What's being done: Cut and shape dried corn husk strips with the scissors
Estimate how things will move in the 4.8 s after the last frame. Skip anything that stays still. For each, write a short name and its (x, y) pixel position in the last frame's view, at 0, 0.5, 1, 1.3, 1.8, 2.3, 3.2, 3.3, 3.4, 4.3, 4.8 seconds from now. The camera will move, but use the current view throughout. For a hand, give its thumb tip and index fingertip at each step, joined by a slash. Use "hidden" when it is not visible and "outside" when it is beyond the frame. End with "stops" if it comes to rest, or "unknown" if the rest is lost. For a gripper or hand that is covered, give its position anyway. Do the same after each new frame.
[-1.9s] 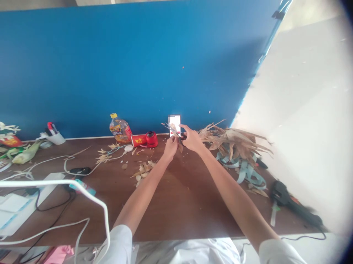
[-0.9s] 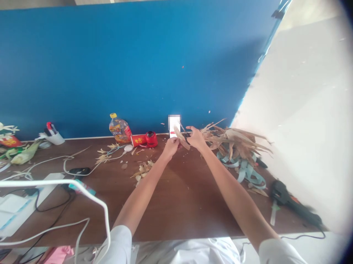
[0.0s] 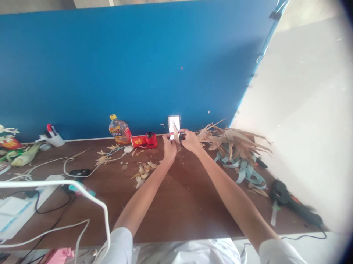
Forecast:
black-handled scissors: (180, 134) (180, 134) (180, 137) (180, 137) (191, 129) (179, 136) (182, 136) (183, 136) (183, 136) (184, 134) (181, 134)
dried corn husk strip: (177, 138) (178, 139) (178, 141) (178, 142) (167, 139) (173, 138) (174, 139) (174, 138) (174, 138) (173, 138) (164, 135)
left hand: (175, 141)/(173, 137) (178, 138)/(179, 137) (177, 141)/(179, 138) (177, 143)/(180, 139) (169, 138)/(171, 135) (176, 139)/(174, 136) (177, 139)/(177, 137) (177, 139)/(176, 137) (177, 139)/(176, 137) (178, 140)/(175, 137) (167, 135)/(169, 132)
right hand: (181, 140)/(179, 131) (182, 142)/(179, 129) (183, 143)/(180, 131) (184, 144)/(181, 132) (189, 136)/(190, 127) (179, 144)/(177, 133) (181, 142)/(180, 134) (182, 142)/(181, 134) (182, 142)/(182, 134) (182, 139)/(182, 132) (183, 142)/(179, 135)

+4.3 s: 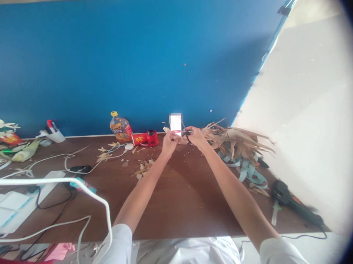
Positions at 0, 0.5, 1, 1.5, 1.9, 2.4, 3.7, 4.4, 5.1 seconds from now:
dried corn husk strip: (175, 136) (165, 133) (162, 133) (163, 133) (162, 133) (174, 132) hidden (180, 146) (182, 142)
left hand: (180, 138)/(177, 136) (169, 133)/(171, 131) (169, 133)/(166, 130) (171, 133)/(167, 130) (169, 133)/(165, 131) (178, 136)/(175, 132) unknown
right hand: (184, 137)/(184, 130) (184, 140)/(181, 134) (185, 140)/(180, 134) (186, 139)/(181, 136) (186, 140)/(183, 140) (184, 136)/(183, 132) (183, 142)/(180, 128) (184, 140)/(179, 126) (179, 136)/(181, 123)

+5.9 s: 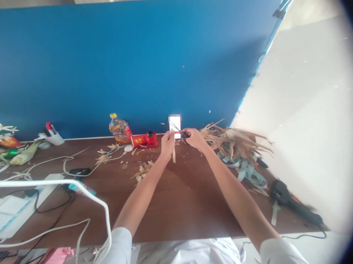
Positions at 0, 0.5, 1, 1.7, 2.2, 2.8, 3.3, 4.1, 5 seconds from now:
black-handled scissors: (181, 133) (183, 134) (186, 136) (185, 138) (187, 139) (186, 134) (186, 138) stops
dried corn husk strip: (174, 150) (172, 150) (167, 150) (170, 144) (175, 142) (168, 149) (175, 142) stops
left hand: (174, 132)/(176, 135) (177, 132)/(178, 136) (178, 133)/(178, 139) (180, 136)/(178, 144) (181, 141)/(178, 147) (179, 133)/(179, 139) (181, 137)/(179, 144) (180, 139)/(179, 146) (180, 136)/(179, 142)
right hand: (184, 139)/(179, 133) (186, 140)/(181, 137) (189, 140)/(184, 140) (188, 143)/(185, 143) (193, 143)/(188, 144) (187, 139)/(184, 136) (191, 142)/(185, 142) (191, 142)/(185, 142) (185, 143)/(180, 139)

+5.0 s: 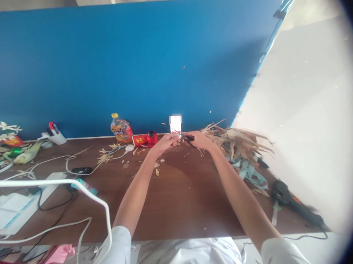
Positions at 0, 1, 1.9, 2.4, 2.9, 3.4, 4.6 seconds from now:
black-handled scissors: (184, 137) (188, 140) (192, 125) (183, 131) (181, 135) (187, 130) (193, 125)
dried corn husk strip: (174, 141) (174, 143) (182, 136) (174, 134) (174, 137) (182, 144) (183, 134)
left hand: (180, 136)/(179, 142) (179, 143)/(176, 149) (177, 140)/(176, 141) (173, 135)/(167, 129) (176, 138)/(172, 132) (185, 145)/(186, 146) (183, 138)/(185, 137)
right hand: (185, 142)/(180, 138) (193, 142)/(187, 143) (191, 132)/(190, 125) (187, 138)/(183, 130) (186, 140)/(180, 127) (186, 135)/(184, 120) (187, 134)/(189, 119)

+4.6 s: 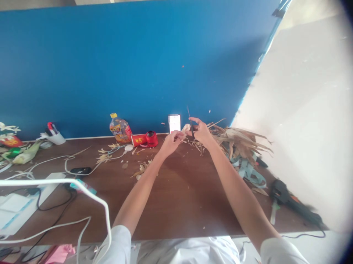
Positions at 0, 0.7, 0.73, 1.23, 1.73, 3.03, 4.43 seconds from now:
black-handled scissors: (192, 125) (190, 126) (191, 126) (189, 133) (187, 136) (192, 142) (187, 130)
dried corn husk strip: (182, 134) (181, 135) (180, 134) (173, 133) (177, 134) (175, 149) (183, 159)
left hand: (182, 137)/(184, 137) (184, 137)/(184, 136) (183, 136)/(183, 135) (178, 134)/(174, 126) (181, 136)/(174, 121) (181, 146)/(182, 133) (183, 140)/(182, 137)
right hand: (186, 133)/(188, 119) (187, 134)/(186, 124) (187, 133)/(186, 124) (192, 142)/(186, 134) (187, 143)/(184, 139) (196, 150)/(194, 151) (183, 136)/(182, 129)

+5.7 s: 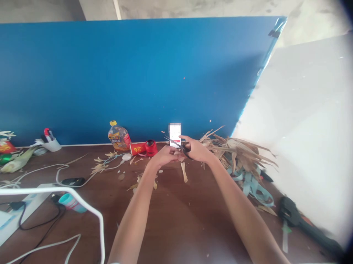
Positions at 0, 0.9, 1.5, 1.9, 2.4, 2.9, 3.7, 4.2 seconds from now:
black-handled scissors: (181, 146) (186, 140) (192, 136) (188, 139) (190, 137) (194, 136) (196, 136) (191, 138)
small corn husk piece: (179, 153) (179, 153) (181, 144) (183, 147) (183, 145) (183, 145) (184, 147) (183, 144)
left hand: (183, 158)/(183, 156) (179, 153)/(179, 155) (181, 145)/(185, 145) (183, 146)/(183, 150) (182, 145)/(183, 150) (181, 145)/(184, 146) (189, 151)/(187, 151) (186, 147)/(182, 146)
right hand: (185, 155)/(179, 137) (182, 149)/(175, 136) (184, 144)/(185, 130) (183, 148)/(183, 133) (186, 146)/(185, 132) (188, 145)/(188, 134) (189, 145)/(188, 133) (186, 149)/(185, 134)

